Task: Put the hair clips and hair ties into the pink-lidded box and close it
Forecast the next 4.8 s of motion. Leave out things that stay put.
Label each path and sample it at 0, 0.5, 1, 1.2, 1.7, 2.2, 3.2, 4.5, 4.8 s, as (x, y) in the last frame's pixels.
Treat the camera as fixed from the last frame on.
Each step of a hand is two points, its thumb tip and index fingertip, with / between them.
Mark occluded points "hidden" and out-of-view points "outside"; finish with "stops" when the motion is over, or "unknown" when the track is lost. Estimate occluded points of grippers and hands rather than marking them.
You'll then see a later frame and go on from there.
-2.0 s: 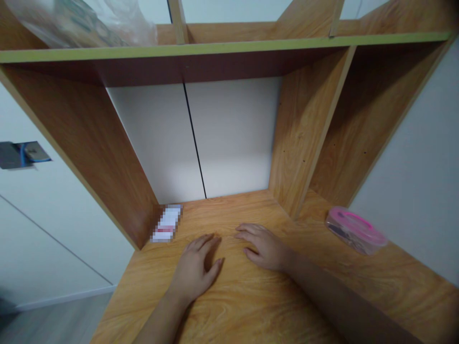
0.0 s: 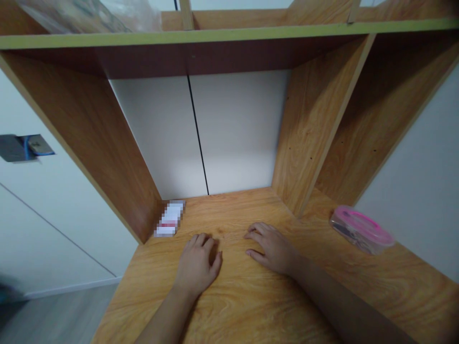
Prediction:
clear oval box with pink-handled hinged lid: (361, 230) (350, 224) (318, 230) (260, 239) (231, 248) (229, 251) (234, 255) stops
left hand: (218, 252)/(218, 245) (218, 252)/(218, 245) (220, 251)/(219, 244) (228, 258)/(220, 234) (233, 265)/(225, 238) (232, 264)/(228, 243) (236, 272)/(231, 244) (234, 271)/(223, 235) (233, 272)/(224, 235)
right hand: (249, 252)/(245, 239) (335, 225)/(340, 212) (314, 237)/(312, 217) (263, 250)/(254, 224) (238, 266)/(232, 241) (240, 261)/(236, 252) (246, 258)/(241, 250) (251, 239)/(252, 240) (252, 237)/(249, 239)

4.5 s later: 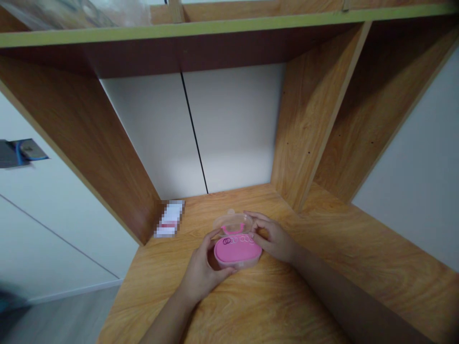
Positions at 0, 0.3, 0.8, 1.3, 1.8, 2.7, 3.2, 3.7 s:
pink oval inner tray: (237, 248) (236, 248) (236, 246) (243, 239) (293, 229) (361, 227) (334, 227) (271, 218)
bunch of small hair ties: (232, 240) (232, 240) (232, 237) (236, 232) (285, 222) (343, 232) stops
right hand: (252, 236)/(253, 237) (252, 234)/(250, 236) (251, 232)/(252, 234) (252, 223)/(256, 228) (308, 225)/(303, 229) (388, 237)/(383, 233) (365, 237)/(357, 227) (286, 214)/(287, 222)

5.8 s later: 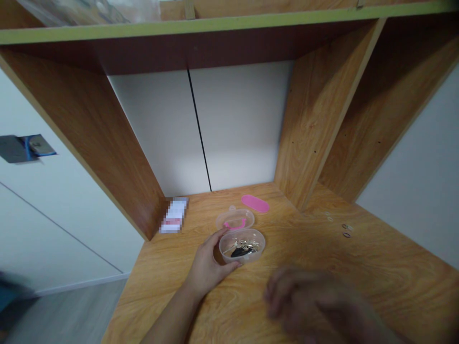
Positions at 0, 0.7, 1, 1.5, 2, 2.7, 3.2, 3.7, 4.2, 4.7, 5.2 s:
clear oval box with pink-handled hinged lid: (242, 246) (242, 247) (243, 247) (244, 247) (301, 215) (318, 221) (310, 225) (329, 217) (330, 220) (286, 216) (243, 228)
left hand: (238, 264)/(229, 229) (237, 263)/(229, 226) (237, 263)/(229, 227) (240, 263)/(228, 227) (228, 248)/(224, 227) (231, 250)/(230, 233) (307, 250)/(286, 219) (338, 238)/(325, 212) (340, 238)/(321, 206) (284, 224)/(265, 202) (245, 244)/(230, 218)
right hand: (295, 332)/(281, 310) (250, 269)/(239, 236) (249, 266)/(240, 230) (247, 269)/(237, 235) (308, 216)/(294, 206) (328, 228)/(316, 209) (321, 234)/(308, 208) (342, 238)/(324, 216) (339, 237)/(325, 213) (326, 230)/(316, 219) (265, 251)/(258, 216)

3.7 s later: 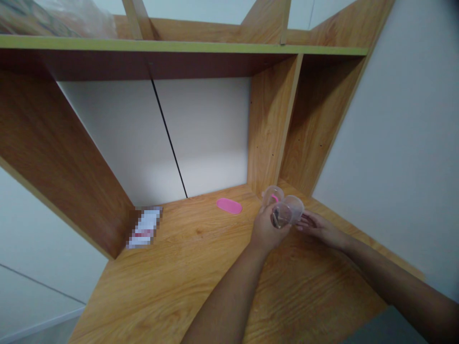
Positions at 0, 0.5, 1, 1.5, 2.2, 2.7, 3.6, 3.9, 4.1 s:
clear oval box with pink-handled hinged lid: (287, 210) (286, 213) (252, 214) (213, 229) (215, 236) stops
slim gold hair clips: hidden hidden (277, 228) (277, 228) (277, 228) (277, 228) (270, 227) (276, 208) (277, 210)
left hand: (294, 228)/(284, 207) (294, 228)/(279, 201) (250, 222)/(235, 202) (213, 245)/(200, 222) (206, 252)/(202, 235) stops
right hand: (297, 228)/(286, 210) (296, 227)/(286, 208) (287, 223)/(280, 214) (234, 249)/(229, 217) (226, 246)/(224, 225) (235, 244)/(223, 221) (272, 228)/(272, 227) (274, 210)/(280, 215) (277, 209)/(285, 217)

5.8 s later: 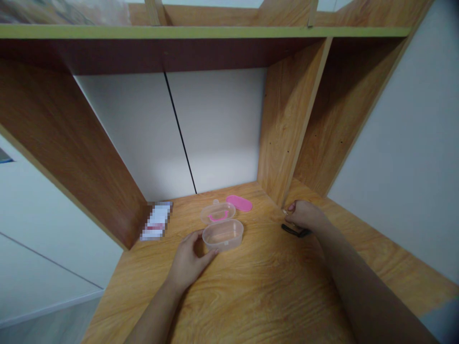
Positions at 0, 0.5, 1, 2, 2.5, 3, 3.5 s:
slim gold hair clips: (287, 211) (283, 213) (222, 226) (222, 237) stops
right hand: (290, 218)/(292, 219) (288, 221)/(289, 221) (231, 227)/(229, 230) (288, 216)/(282, 216) (309, 234)/(305, 234) (304, 225)/(312, 230) (290, 229)/(292, 231)

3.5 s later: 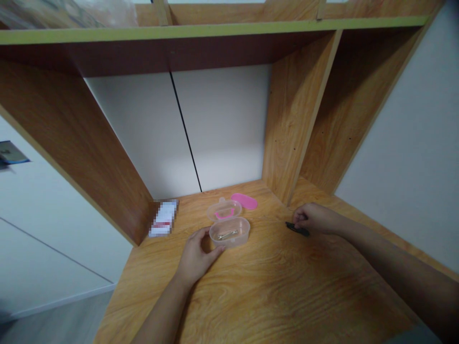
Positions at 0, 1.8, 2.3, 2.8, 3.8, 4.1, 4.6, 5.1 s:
black hair clips: (298, 228) (229, 236) stops
rose-gold metal hair clip: hidden hidden hidden hidden (223, 231) (221, 231) (221, 230) (228, 219)
right hand: (296, 226)/(298, 229) (259, 219)/(253, 222) unknown

